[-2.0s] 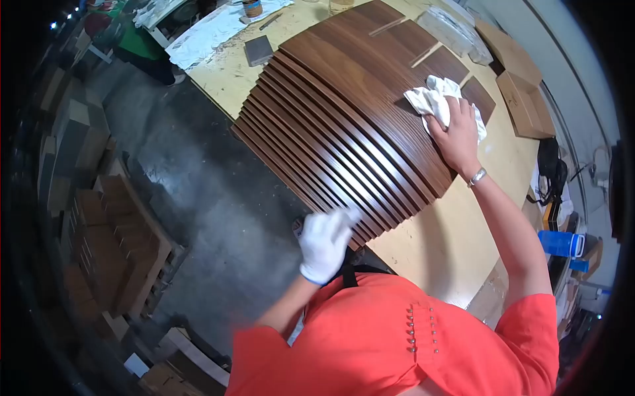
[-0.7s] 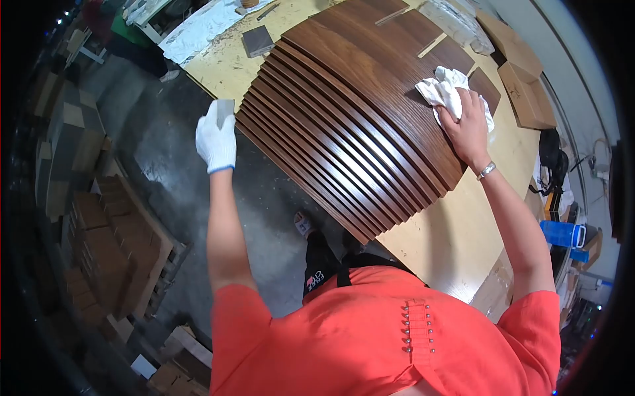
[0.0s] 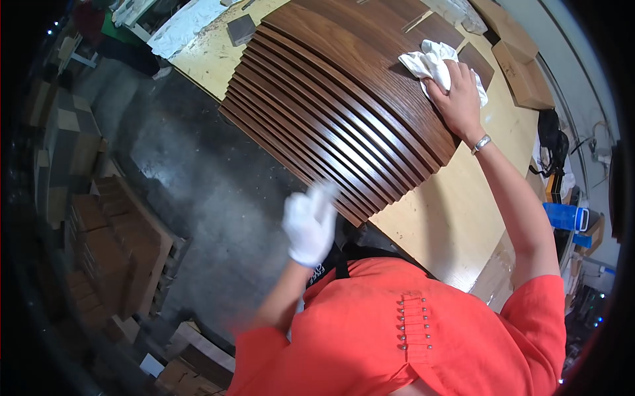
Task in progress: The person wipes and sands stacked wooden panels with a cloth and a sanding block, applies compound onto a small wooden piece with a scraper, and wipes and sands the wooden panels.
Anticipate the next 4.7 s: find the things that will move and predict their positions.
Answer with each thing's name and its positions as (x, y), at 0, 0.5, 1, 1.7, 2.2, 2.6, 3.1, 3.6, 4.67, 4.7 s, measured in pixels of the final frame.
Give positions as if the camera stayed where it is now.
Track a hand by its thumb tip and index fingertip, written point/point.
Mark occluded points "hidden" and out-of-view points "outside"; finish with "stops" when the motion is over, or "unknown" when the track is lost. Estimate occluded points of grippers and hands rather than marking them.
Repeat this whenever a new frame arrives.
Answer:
small grey sanding block: (325, 193) (292, 114) (252, 104) (278, 93) (319, 132) (221, 110) (217, 116) (341, 223) (362, 216) (372, 226)
crumpled white cloth: (437, 66) (438, 67) (438, 66) (438, 66) (439, 67) (438, 67) (437, 65) (437, 66) (458, 89) (459, 90)
left hand: (330, 205)/(328, 190) (293, 125)/(284, 104) (259, 113)/(247, 95) (281, 103)/(268, 82) (316, 148)/(310, 126) (227, 117)/(213, 105) (221, 123)/(209, 113) (336, 233)/(331, 218) (362, 224)/(352, 208) (372, 236)/(364, 219)

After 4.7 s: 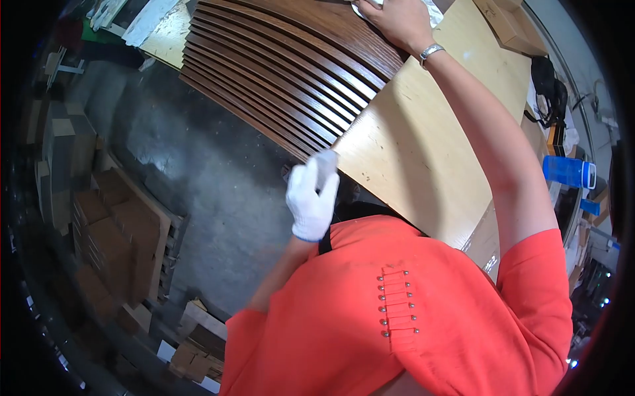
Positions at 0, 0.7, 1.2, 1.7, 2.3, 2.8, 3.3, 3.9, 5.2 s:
small grey sanding block: (326, 164) (244, 110) (269, 124) (291, 156) (255, 141) (264, 128) (242, 106) (274, 139) (153, 22)
crumpled white cloth: (399, 6) (385, 1) outside outside outside outside outside outside outside
left hand: (329, 176)/(316, 157) (255, 118)/(241, 104) (276, 133)/(261, 113) (286, 156)/(294, 142) (257, 153)/(246, 133) (265, 138)/(253, 123) (249, 111)/(230, 100) (273, 143)/(255, 131) (152, 18)/(148, 17)
right hand: (361, 3)/outside (363, 5)/outside (361, 6)/outside (360, 5)/outside (361, 5)/outside (360, 4)/outside (359, 4)/outside (361, 3)/outside outside

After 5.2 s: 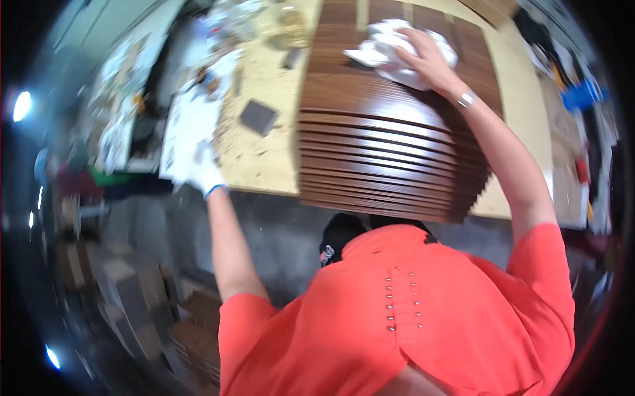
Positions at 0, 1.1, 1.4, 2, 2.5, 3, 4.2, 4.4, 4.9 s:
small grey sanding block: (205, 151) (206, 145) (206, 145) (206, 145) (206, 145) (201, 143) (212, 116) (216, 106) (214, 93)
left hand: (205, 148)/(195, 148) (302, 140)/(293, 129) (302, 138)/(296, 133) (309, 145)/(295, 133) (290, 160)/(281, 143) (201, 147)/(186, 138) (191, 90)/(193, 89) (183, 83)/(182, 81) (189, 78)/(188, 79)
right hand: (395, 50)/(396, 30) (482, 186)/(478, 187) (481, 185)/(477, 187) (461, 202)/(478, 190) (503, 153)/(504, 147) (232, 144)/(235, 140) (205, 117)/(209, 109) (209, 107)/(216, 100) (209, 93)/(217, 92)

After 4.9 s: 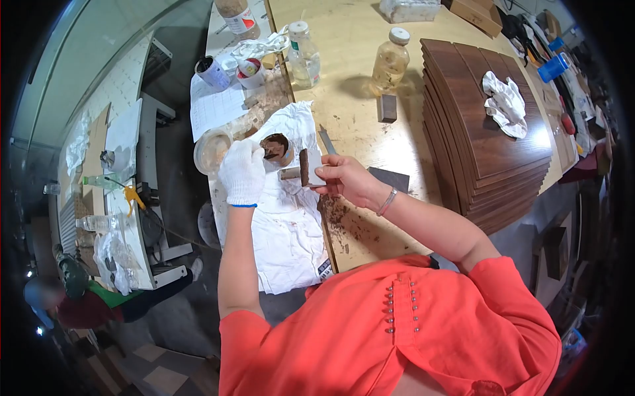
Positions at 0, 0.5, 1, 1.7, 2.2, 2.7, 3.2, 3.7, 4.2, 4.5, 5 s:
small grey sanding block: (311, 167) (307, 161) (296, 153) (291, 152) (293, 145) (307, 145) (297, 144) (292, 148) (290, 152) (292, 148) (290, 147)
left hand: (260, 151)/(256, 151) (247, 155)/(245, 158) (250, 171)/(252, 169) (259, 174)/(261, 174) (261, 181)/(258, 179) (259, 157)/(257, 159) (248, 170)/(250, 170) (261, 173)/(263, 173) (253, 169)/(255, 169) (262, 175)/(265, 175) (261, 173)/(263, 173)
right hand: (316, 169)/(313, 164) (314, 160)/(314, 162) (305, 150)/(299, 154) (299, 147)/(292, 153) (299, 142)/(295, 149) (317, 149)/(296, 147) (307, 138)/(302, 147) (300, 143)/(295, 150) (298, 145)/(295, 153) (301, 140)/(296, 148) (300, 140)/(296, 149)

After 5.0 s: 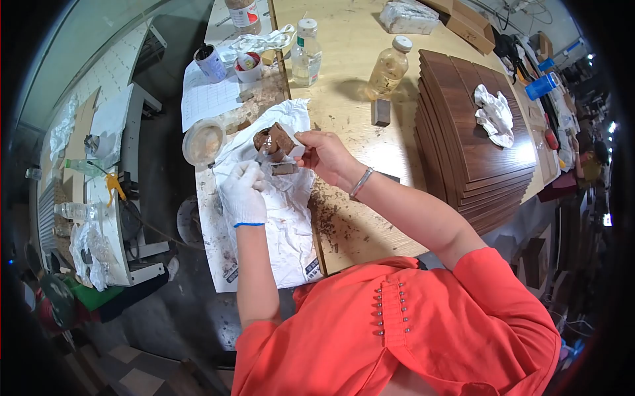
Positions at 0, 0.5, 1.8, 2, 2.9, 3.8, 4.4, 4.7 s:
small grey sanding block: (287, 141) (284, 147) (302, 149) (310, 150) (358, 192) (484, 197) (520, 195) (519, 192)
crumpled white cloth: (493, 116) (493, 116) (493, 116) (493, 116) (491, 113) (509, 118) stops
left hand: (255, 165)/(257, 165) (247, 161)/(247, 159) (254, 157)/(250, 156) (260, 161)/(253, 153) (352, 203)/(353, 183) (484, 201)/(483, 196) (519, 195)/(520, 190) (520, 193)/(519, 191)
right hand: (299, 134)/(293, 143) (294, 139)/(290, 148) (314, 147)/(307, 153) (323, 150)/(311, 154) (493, 129)/(497, 109) (513, 134)/(514, 115) stops

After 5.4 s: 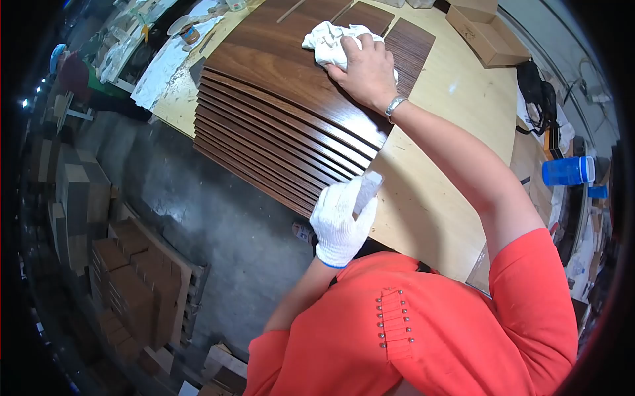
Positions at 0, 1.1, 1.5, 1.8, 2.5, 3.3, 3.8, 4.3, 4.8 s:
small grey sanding block: (367, 190) (215, 121) (242, 142) (187, 107) (331, 192) (265, 173) (191, 125) (308, 194) (220, 162)
left hand: (357, 189)/(355, 173) (221, 123)/(208, 119) (249, 146)/(235, 138) (194, 105)/(185, 108) (335, 203)/(322, 186) (269, 179)/(256, 166) (196, 124)/(187, 124) (312, 200)/(309, 184) (228, 166)/(216, 163)

